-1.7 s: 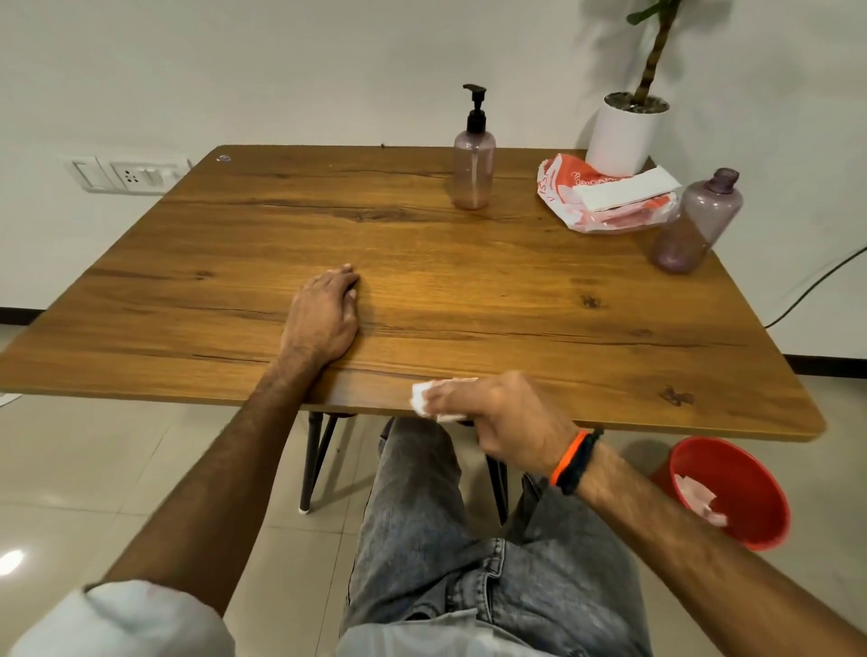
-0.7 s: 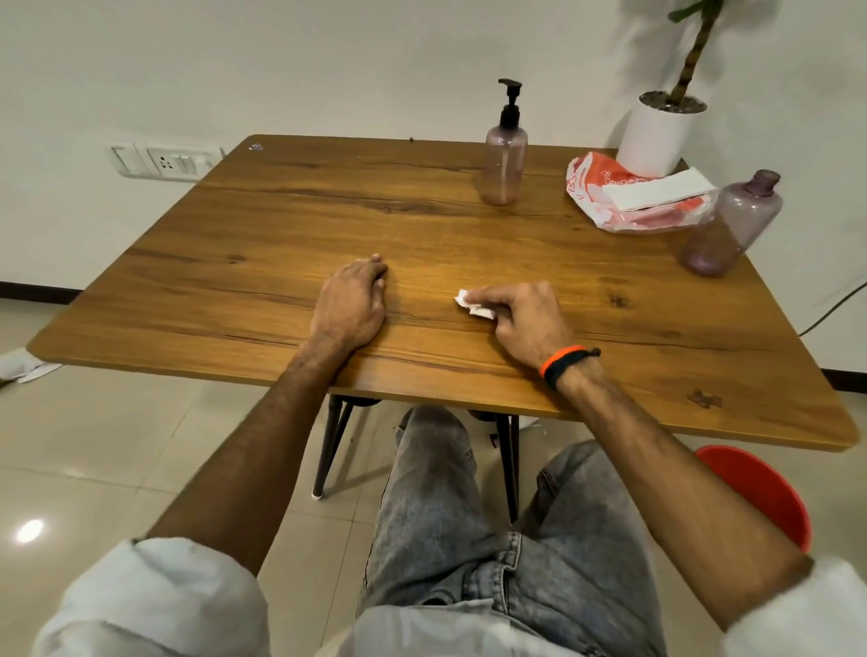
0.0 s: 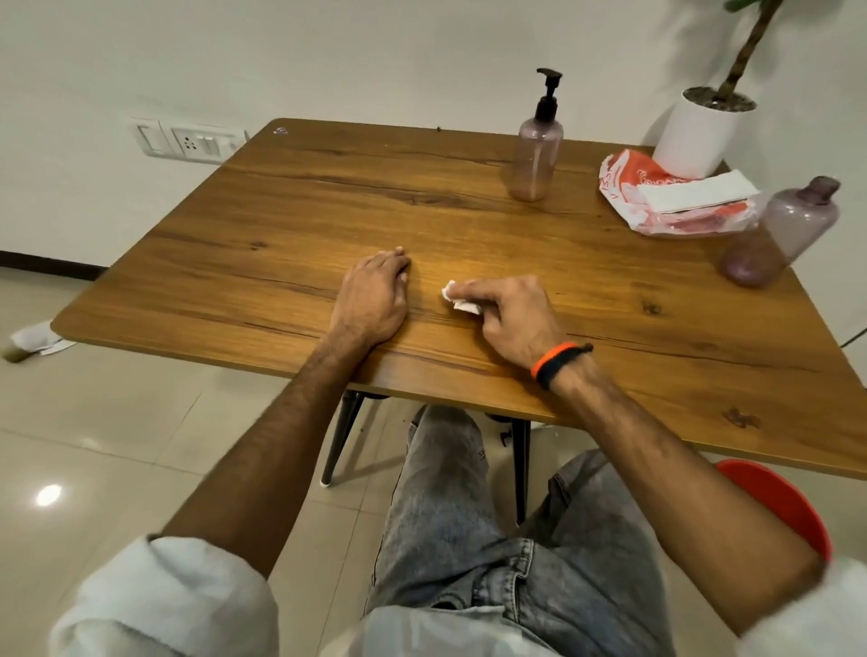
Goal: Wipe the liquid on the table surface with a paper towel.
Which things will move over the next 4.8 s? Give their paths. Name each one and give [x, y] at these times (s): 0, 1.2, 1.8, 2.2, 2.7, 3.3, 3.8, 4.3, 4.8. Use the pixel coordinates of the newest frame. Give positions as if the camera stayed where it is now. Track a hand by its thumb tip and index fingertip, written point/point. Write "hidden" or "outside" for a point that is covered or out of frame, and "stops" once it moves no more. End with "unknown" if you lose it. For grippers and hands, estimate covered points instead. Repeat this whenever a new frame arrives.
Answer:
crumpled white paper towel: [459, 298] [482, 356] [471, 286] [408, 399] [535, 235] [449, 266] [427, 257] [443, 198] [413, 223]
left hand: [405, 274]/[408, 254] [406, 275]/[408, 255] [402, 275]/[409, 257] [399, 275]/[408, 257] [401, 264]/[405, 244] [392, 260]/[395, 239] [364, 260]/[366, 239] [364, 263]/[366, 242] [365, 261]/[365, 246]
right hand: [487, 306]/[450, 287] [512, 375]/[471, 357] [492, 288]/[456, 272] [438, 395]/[398, 397] [548, 235]/[527, 223] [479, 271]/[439, 256] [449, 267]/[418, 264] [455, 197]/[437, 189] [429, 232]/[403, 226]

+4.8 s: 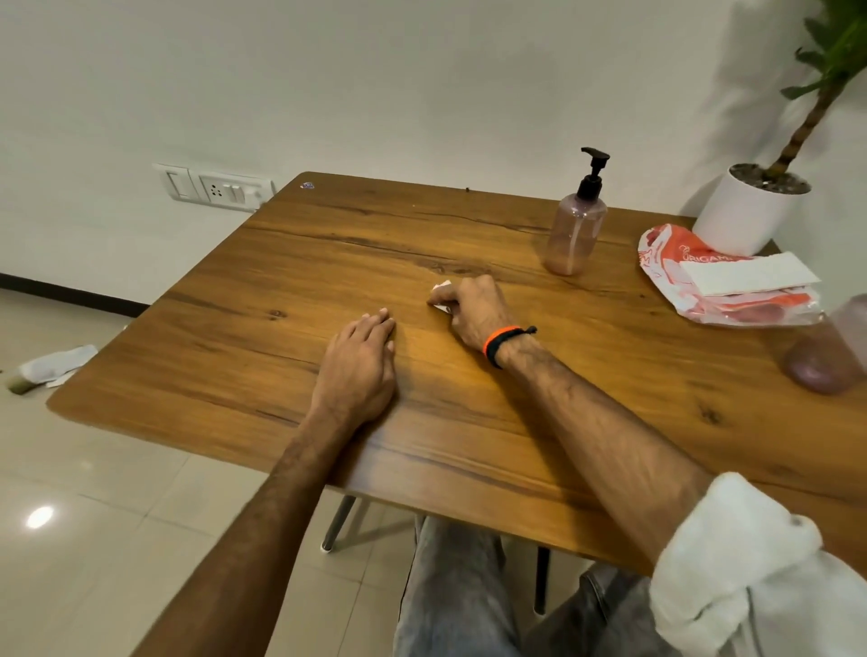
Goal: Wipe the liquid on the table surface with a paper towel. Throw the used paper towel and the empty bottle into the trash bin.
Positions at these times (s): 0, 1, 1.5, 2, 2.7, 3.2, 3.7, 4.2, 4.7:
crumpled white paper towel: [442, 297] [463, 474] [584, 461] [569, 330] [465, 362] [516, 356] [518, 397] [676, 409] outside
left hand: [390, 343]/[391, 322] [392, 347]/[390, 321] [393, 348]/[393, 322] [391, 346]/[391, 322] [390, 345]/[391, 321] [389, 346]/[390, 322] [393, 345]/[393, 320] [623, 370]/[615, 349] outside
right hand: [459, 307]/[431, 299] [485, 528]/[441, 503] [595, 511]/[560, 470] [580, 351]/[554, 330] [492, 391]/[454, 377] [539, 385]/[500, 365] [520, 392]/[512, 372] [691, 416]/[682, 385] outside

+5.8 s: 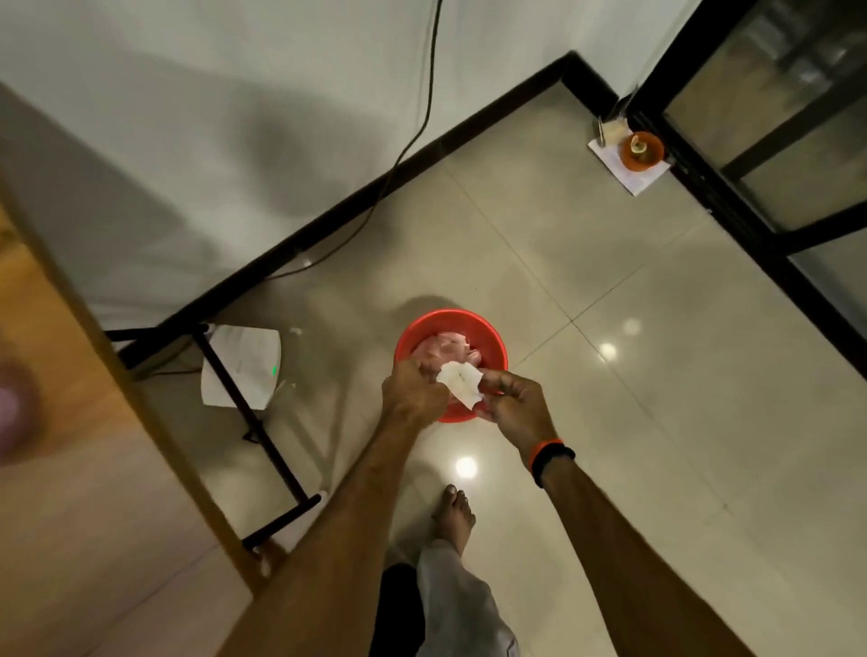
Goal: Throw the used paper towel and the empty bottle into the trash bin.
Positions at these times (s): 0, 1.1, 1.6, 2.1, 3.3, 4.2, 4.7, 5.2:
empty purple bottle without cap: [11, 409] [11, 409] [11, 409] [18, 387] [457, 369] [372, 428] hidden hidden
left hand: [455, 388]/[445, 374] [147, 508]/[141, 454] outside outside [455, 392]/[447, 389] [329, 363]/[288, 328] outside outside
right hand: [483, 405]/[470, 383] [311, 516]/[295, 443] outside outside [488, 392]/[487, 367] [395, 369]/[368, 312] outside outside

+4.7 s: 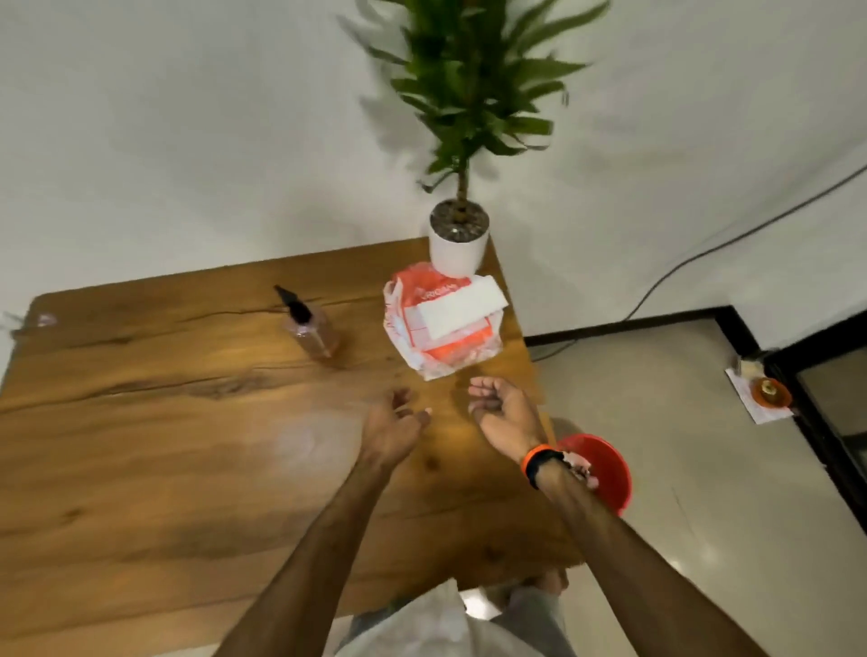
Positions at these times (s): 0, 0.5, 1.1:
pink bottle with black pump: [312, 332] [312, 332] [345, 322]
left hand: [430, 408]/[412, 391] [287, 362]/[269, 345] [342, 331]/[329, 313]
right hand: [492, 399]/[477, 396] [324, 357]/[330, 326] [343, 334]/[341, 306]

